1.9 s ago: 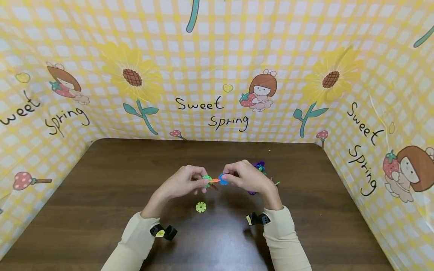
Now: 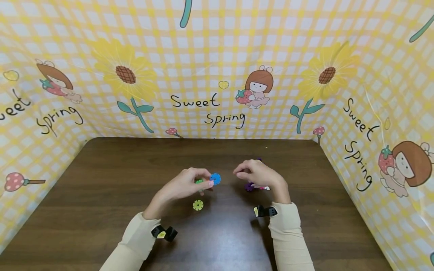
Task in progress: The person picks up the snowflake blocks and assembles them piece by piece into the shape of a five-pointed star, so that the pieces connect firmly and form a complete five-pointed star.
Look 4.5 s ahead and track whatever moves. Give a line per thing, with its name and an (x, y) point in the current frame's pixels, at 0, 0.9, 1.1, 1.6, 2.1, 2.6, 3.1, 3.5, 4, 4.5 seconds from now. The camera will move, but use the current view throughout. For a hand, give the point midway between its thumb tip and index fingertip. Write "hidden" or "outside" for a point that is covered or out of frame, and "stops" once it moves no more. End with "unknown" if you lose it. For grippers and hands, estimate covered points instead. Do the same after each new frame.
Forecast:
purple, white and dark blue snowflake block segment: (250, 187) (245, 182) (242, 181) (229, 172) (225, 169) (223, 167) (223, 168) (225, 168) (221, 170) (221, 165)
left hand: (206, 182) (206, 182) (205, 181) (204, 181) (204, 178) (204, 174) (202, 175) (202, 177) (203, 176) (203, 172)
right hand: (227, 174) (239, 184) (236, 179) (223, 173) (221, 169) (217, 168) (218, 168) (220, 168) (216, 170) (216, 166)

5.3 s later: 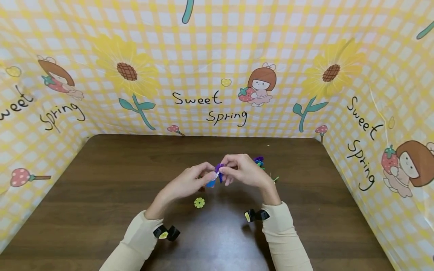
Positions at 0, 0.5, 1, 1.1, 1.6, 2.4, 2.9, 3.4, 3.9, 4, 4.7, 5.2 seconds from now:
purple, white and dark blue snowflake block segment: (220, 170) (212, 169) (207, 169) (206, 170) (206, 171) (206, 170) (205, 169) (202, 166) (202, 165) (202, 165) (201, 168) (198, 170)
pink snowflake block: (262, 186) (262, 186) (262, 186) (262, 186) (256, 180) (239, 169) (233, 167) (230, 164) (229, 161) (228, 162) (226, 163) (223, 165)
yellow snowflake block: hidden hidden (271, 185) (271, 185) hidden hidden (235, 176) (228, 169) (226, 166) (226, 166) (222, 166) (219, 168)
left hand: (209, 174) (208, 177) (206, 173) (206, 173) (205, 173) (206, 173) (205, 173) (203, 169) (201, 168) (201, 168) (204, 169) (206, 171)
right hand: (213, 170) (227, 166) (250, 173) (250, 176) (249, 176) (232, 171) (227, 171) (225, 168) (222, 165) (222, 165) (217, 166) (214, 169)

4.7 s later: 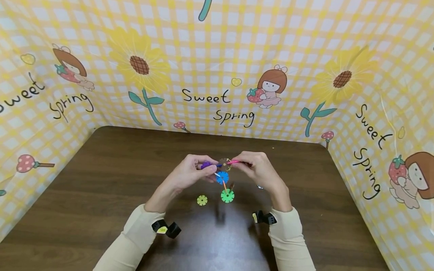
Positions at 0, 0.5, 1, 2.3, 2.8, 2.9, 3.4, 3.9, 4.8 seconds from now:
green, orange and blue snowflake block chain: (224, 184) (221, 185) (214, 188) (205, 189) (207, 190) stops
purple, white and dark blue snowflake block segment: (207, 166) (205, 167) (204, 169) (197, 168) (200, 170) (200, 170) (201, 172) stops
pink snowflake block: (234, 162) (231, 164) (227, 170) (229, 195) stops
yellow snowflake block: (229, 165) (226, 166) (222, 170) (235, 198) stops
white and green snowflake block segment: (260, 187) (260, 187) (260, 187) (260, 187) (260, 187) (260, 187) (257, 179) (250, 171) (227, 173)
left hand: (211, 167) (213, 169) (212, 170) (204, 171) (206, 173) (206, 174) (207, 175) stops
right hand: (224, 164) (221, 168) (218, 171) (230, 185) (251, 175) (252, 175) (253, 182) (241, 170) (224, 170)

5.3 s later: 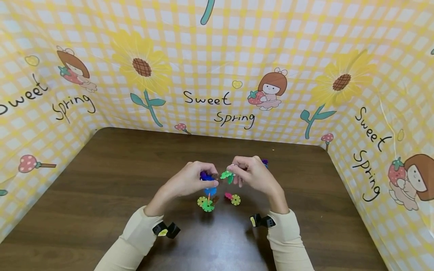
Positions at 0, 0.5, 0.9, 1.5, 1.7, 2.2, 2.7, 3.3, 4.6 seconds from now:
green, orange and blue snowflake block chain: (210, 195) (210, 198) (208, 205) (209, 200) (209, 198) (208, 197) (207, 197) (207, 197) (223, 186)
purple, white and dark blue snowflake block segment: (205, 177) (207, 180) (204, 194) (202, 191) (202, 188) (200, 188) (200, 188) (200, 187) (204, 183)
pink snowflake block: (229, 196) (229, 196) (229, 196) (229, 196) (229, 196) (228, 187) (219, 186) hidden (222, 198)
yellow snowflake block: (235, 200) (235, 200) (235, 200) (235, 200) (235, 200) (232, 194) hidden hidden (230, 164)
white and green snowflake block segment: (229, 175) (227, 176) (226, 176) (223, 168) (222, 167) (220, 166) (220, 165) (220, 166) (213, 160)
left hand: (211, 182) (212, 181) (216, 180) (214, 173) (212, 172) (211, 171) (210, 171) (211, 171) (207, 166)
right hand: (222, 172) (220, 172) (220, 170) (224, 180) (224, 190) (222, 191) (212, 183) (210, 185) (219, 162)

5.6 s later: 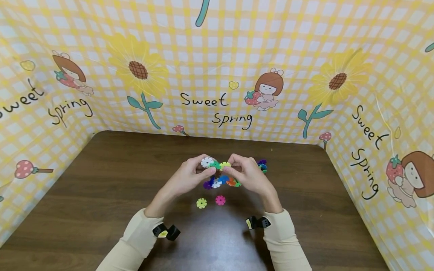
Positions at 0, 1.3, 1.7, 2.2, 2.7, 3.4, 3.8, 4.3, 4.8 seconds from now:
green, orange and blue snowflake block chain: (229, 181) (226, 182) (220, 185) stops
yellow snowflake block: (225, 166) (222, 170) (219, 173) (216, 172) (215, 174) (214, 171) stops
white and green snowflake block segment: (210, 163) (209, 170) (207, 171) (204, 172) (205, 173) (203, 170) stops
orange and green snowflake block segment: hidden hidden (258, 174) (255, 177) (236, 166) (227, 165) stops
right hand: (218, 169) (228, 167) (249, 168) (248, 176) (224, 164) (221, 164) stops

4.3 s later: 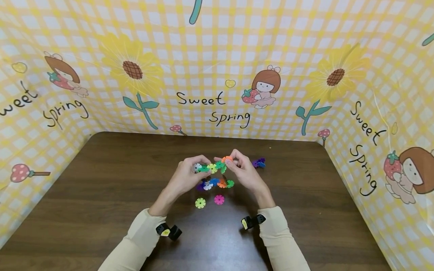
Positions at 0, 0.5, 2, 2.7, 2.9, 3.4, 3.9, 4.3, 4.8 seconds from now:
green, orange and blue snowflake block chain: (220, 183) (220, 184) (212, 189) (215, 184) (220, 182) (224, 178) (230, 178) stops
purple, white and dark blue snowflake block segment: (203, 187) (202, 187) (197, 195) (201, 196) (208, 195) (215, 187) (227, 188) (225, 187) (228, 191)
pink snowflake block: (219, 199) (219, 199) (219, 199) (232, 184) (235, 172) (225, 168) (226, 165) (225, 163) (222, 169)
yellow snowflake block: (212, 168) (212, 170) hidden (202, 169) (205, 173) (210, 169) (215, 171) (214, 170) (213, 177)
white and green snowflake block segment: (201, 168) (200, 169) hidden hidden (199, 182) (204, 176) (208, 179) (209, 177) (207, 186)
orange and green snowflake block segment: (224, 163) (224, 164) (216, 171) (209, 160) (210, 158) (211, 155) (211, 157) (210, 157) (208, 165)
left hand: (205, 169) (205, 170) (211, 174) (204, 161) (206, 163) (207, 160) (208, 161) (208, 160) (211, 165)
right hand: (220, 162) (219, 163) (216, 196) (223, 182) (224, 174) (217, 168) (218, 166) (217, 165) (222, 163)

